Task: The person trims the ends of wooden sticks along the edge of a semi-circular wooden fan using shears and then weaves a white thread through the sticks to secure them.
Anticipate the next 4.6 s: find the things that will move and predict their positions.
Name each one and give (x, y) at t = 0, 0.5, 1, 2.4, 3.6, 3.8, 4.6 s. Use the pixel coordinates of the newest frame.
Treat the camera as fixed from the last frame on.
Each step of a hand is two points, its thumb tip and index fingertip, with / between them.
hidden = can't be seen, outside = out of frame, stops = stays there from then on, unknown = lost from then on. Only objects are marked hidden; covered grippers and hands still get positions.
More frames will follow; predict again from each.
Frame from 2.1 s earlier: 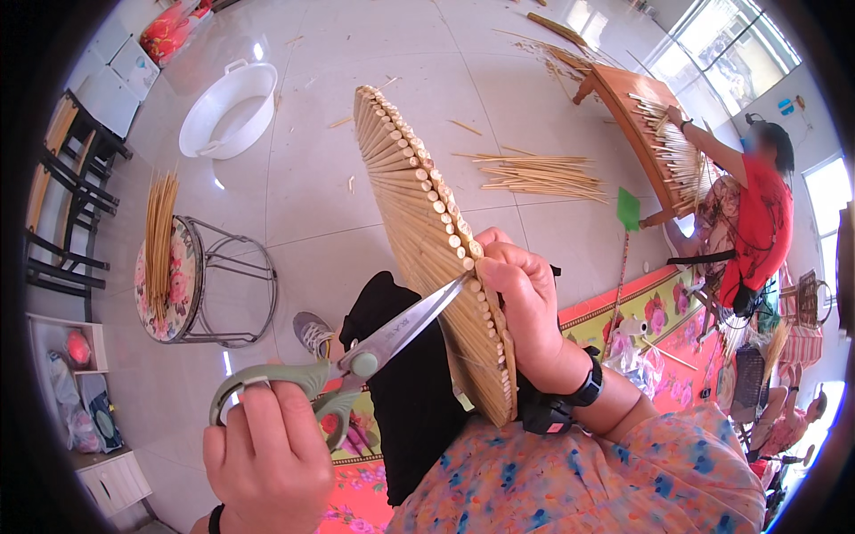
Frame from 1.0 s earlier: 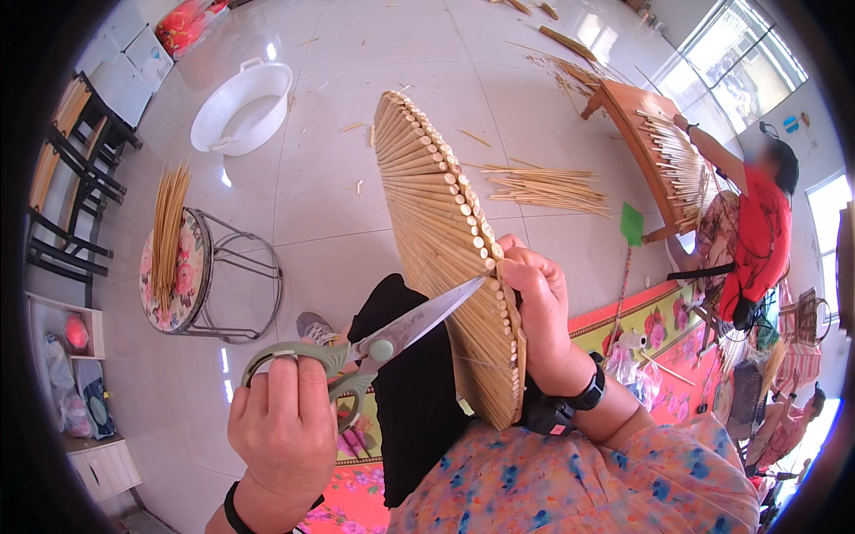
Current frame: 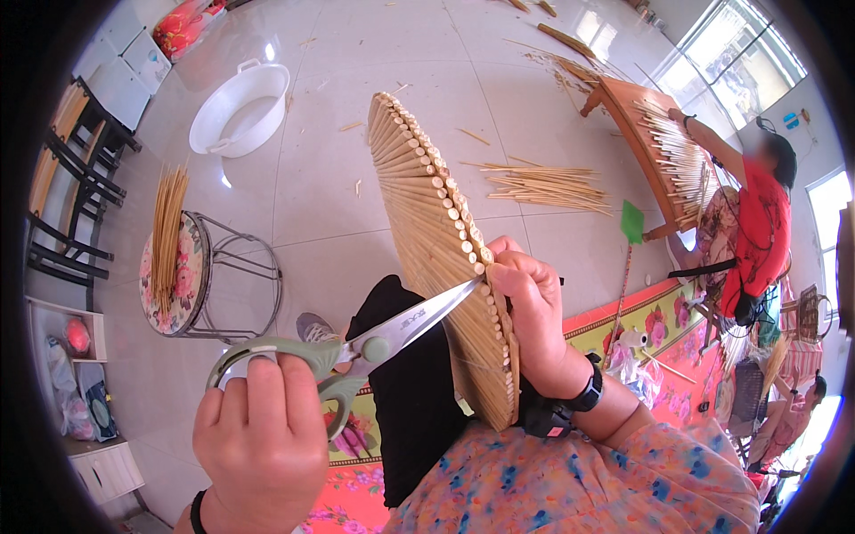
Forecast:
green-handled shears: (373, 350) (352, 349) (385, 382) (354, 352) (357, 338) (356, 337) (353, 332)
left hand: (280, 400)/(276, 367) (293, 393)/(285, 363) (397, 451)/(413, 410) (341, 397)/(328, 373) (285, 349)/(280, 350) (280, 349)/(276, 348) (271, 360)/(273, 341)
right hand: (489, 270)/(499, 302) (494, 268)/(509, 297) (499, 312)/(497, 313) (510, 264)/(501, 260) (483, 260)/(478, 256) (481, 263)/(478, 256) (478, 266)/(475, 258)

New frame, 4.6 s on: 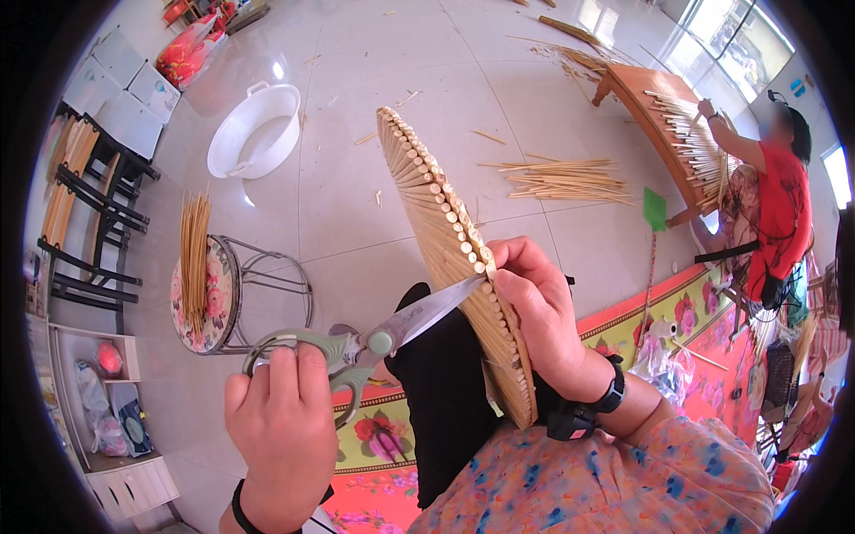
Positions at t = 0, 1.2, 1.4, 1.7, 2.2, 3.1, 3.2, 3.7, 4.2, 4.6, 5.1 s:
green-handled shears: (378, 343) (373, 342) (375, 339) (376, 339) (363, 351) (377, 342) (375, 343) (334, 355) (381, 347) (379, 341) (318, 363)
left hand: (302, 374)/(304, 356) (302, 351)/(296, 350) (302, 349)/(297, 345) (304, 357)/(303, 347) (310, 388)/(301, 341) (302, 369)/(297, 342) (302, 380)/(295, 341) (309, 388)/(294, 351) (319, 385)/(311, 345) (301, 354)/(302, 352) (329, 383)/(304, 346)

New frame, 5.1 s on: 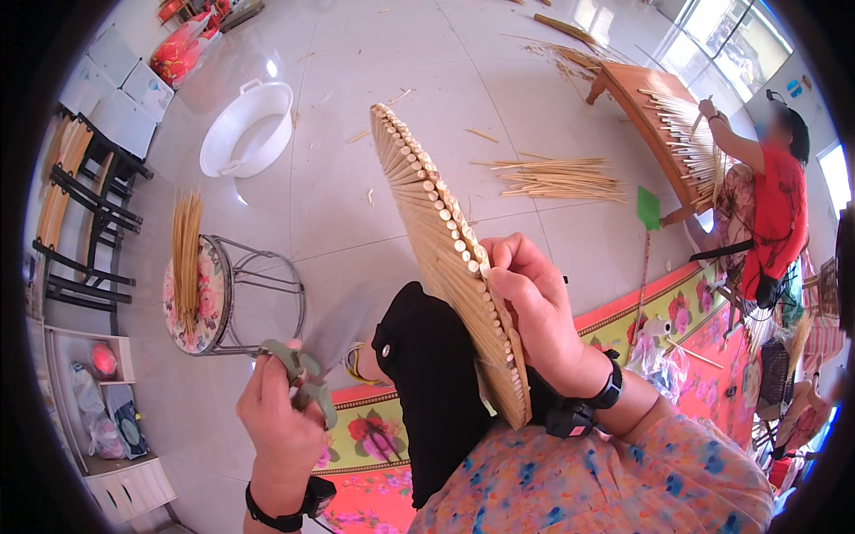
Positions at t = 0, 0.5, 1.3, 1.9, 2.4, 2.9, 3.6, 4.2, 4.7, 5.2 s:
green-handled shears: (309, 364) (393, 401) (385, 351) (381, 341) (376, 337) (339, 352) (368, 339) (370, 326) (339, 349) (370, 335)
left hand: (320, 385)/(294, 347) (379, 407)/(355, 379) (337, 389)/(327, 355) (306, 375)/(296, 338) (301, 357)/(298, 357) (302, 385)/(283, 345) (288, 344)/(286, 351) (286, 353)/(287, 339) (282, 382)/(275, 350) (295, 356)/(295, 347)
right hand: (487, 272)/(495, 272) (538, 361)/(541, 329) (514, 263)/(508, 253) (497, 267)/(492, 261) (492, 270)/(489, 260) stops

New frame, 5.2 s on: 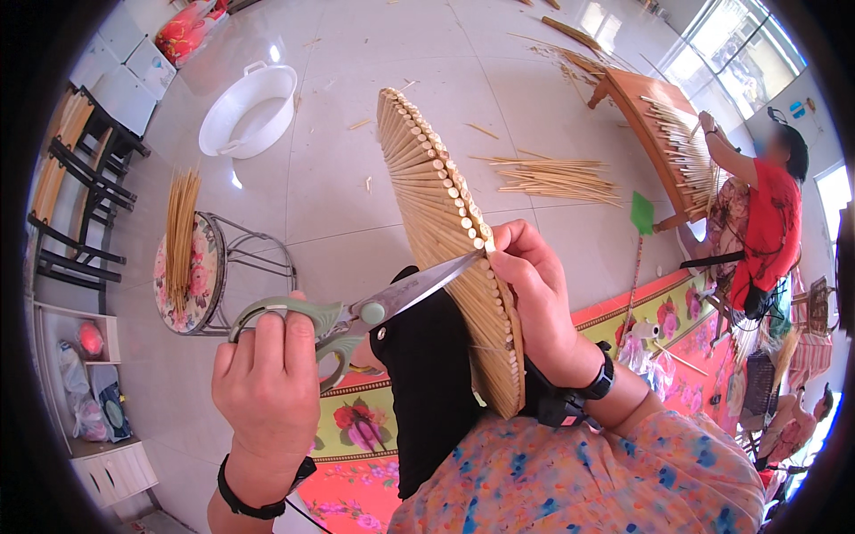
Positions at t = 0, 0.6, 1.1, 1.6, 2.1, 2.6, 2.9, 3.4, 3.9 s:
green-handled shears: (370, 312) (339, 330) (315, 330) (357, 337) (362, 343) (362, 351) (406, 350) (446, 375) (367, 392)
left hand: (293, 331)/(293, 321) (299, 363)/(288, 337) (367, 364)/(339, 332) (387, 359)/(368, 339) (388, 369)/(357, 360) (395, 373)/(367, 359) (406, 375)/(375, 343) (394, 388)/(378, 359) (327, 418)/(320, 384)
right hand: (490, 257)/(494, 249) (494, 255)/(500, 247) (532, 242)/(530, 238) (543, 231)/(531, 237) (536, 215)/(524, 235) (531, 229)/(536, 230) (535, 310)/(544, 272) (608, 275)/(603, 269) (529, 342)/(534, 296)

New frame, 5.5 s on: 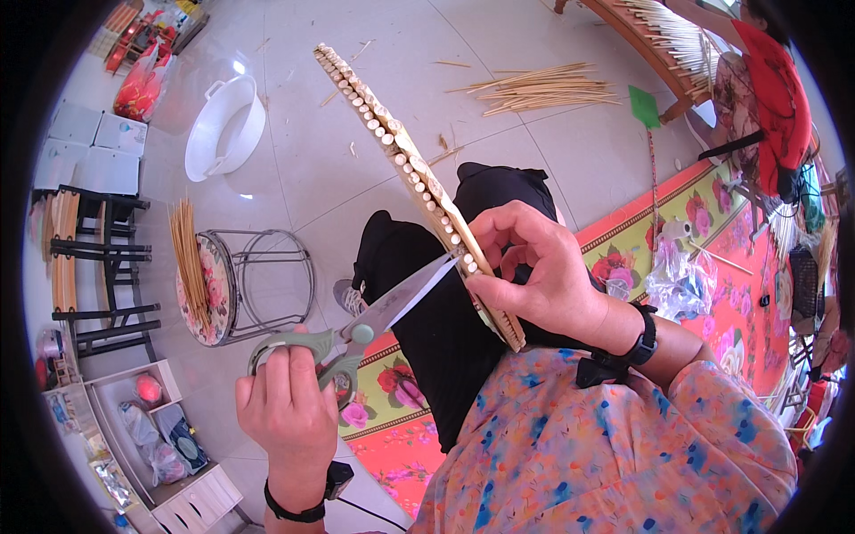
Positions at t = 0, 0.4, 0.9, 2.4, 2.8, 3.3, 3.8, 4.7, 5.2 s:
green-handled shears: (361, 334) (362, 333) (364, 334) (361, 332) (375, 344) (372, 351) (361, 344) (366, 339) (370, 336)
wooden stick fan: (423, 198) (425, 196) (426, 195) (425, 193) (416, 198) (402, 201) (413, 197) stops
left hand: (318, 378)/(300, 332) (317, 375)/(299, 331) (316, 375)/(301, 336) (300, 360)/(286, 335) (346, 381)/(336, 356) (348, 389)/(335, 365) (332, 380)/(310, 345) (323, 387)/(314, 369) (334, 389)/(317, 364)
right hand: (472, 281)/(475, 234) (476, 275)/(477, 232) (475, 276)/(477, 231) (471, 279)/(476, 239) (468, 286)/(473, 249) (463, 294)/(470, 255) (467, 288)/(475, 251) stops

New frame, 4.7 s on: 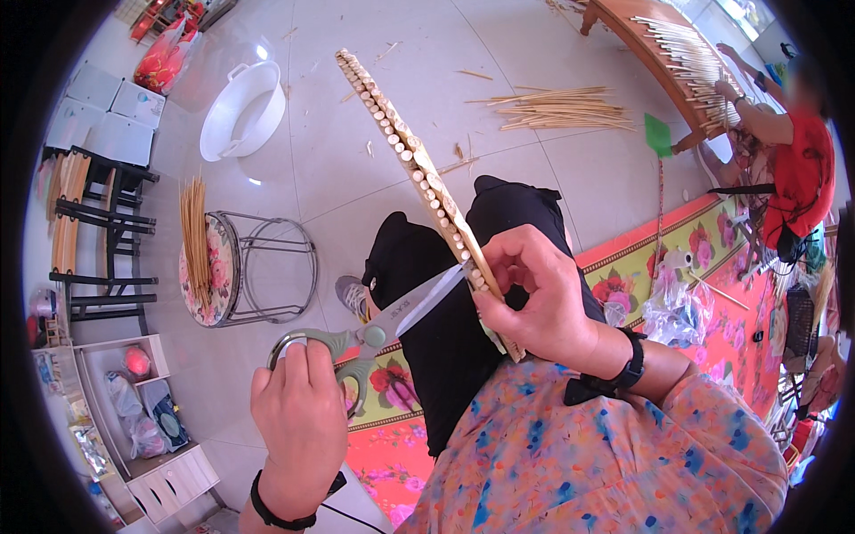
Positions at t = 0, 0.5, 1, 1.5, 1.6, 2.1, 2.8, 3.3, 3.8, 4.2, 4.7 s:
green-handled shears: (373, 336) (375, 334) (373, 323) (371, 322) (368, 322) (339, 329) (367, 320) stops
left hand: (325, 379)/(319, 361) (333, 382)/(320, 356) (325, 357)/(321, 336) (321, 363)/(314, 333) (319, 363)/(313, 335) (316, 364)/(304, 329) (298, 325)/(293, 317) (294, 315)/(290, 326) (288, 324)/(285, 322) (292, 317)/(288, 321) (291, 314)/(287, 324)
right hand: (478, 295)/(488, 257) (475, 293)/(488, 257) (476, 292)/(488, 254) (479, 289)/(488, 253) (476, 294)/(488, 256) (479, 292)/(490, 254) (484, 288)/(494, 251) (483, 270)/(496, 245) (487, 262)/(498, 245) stops

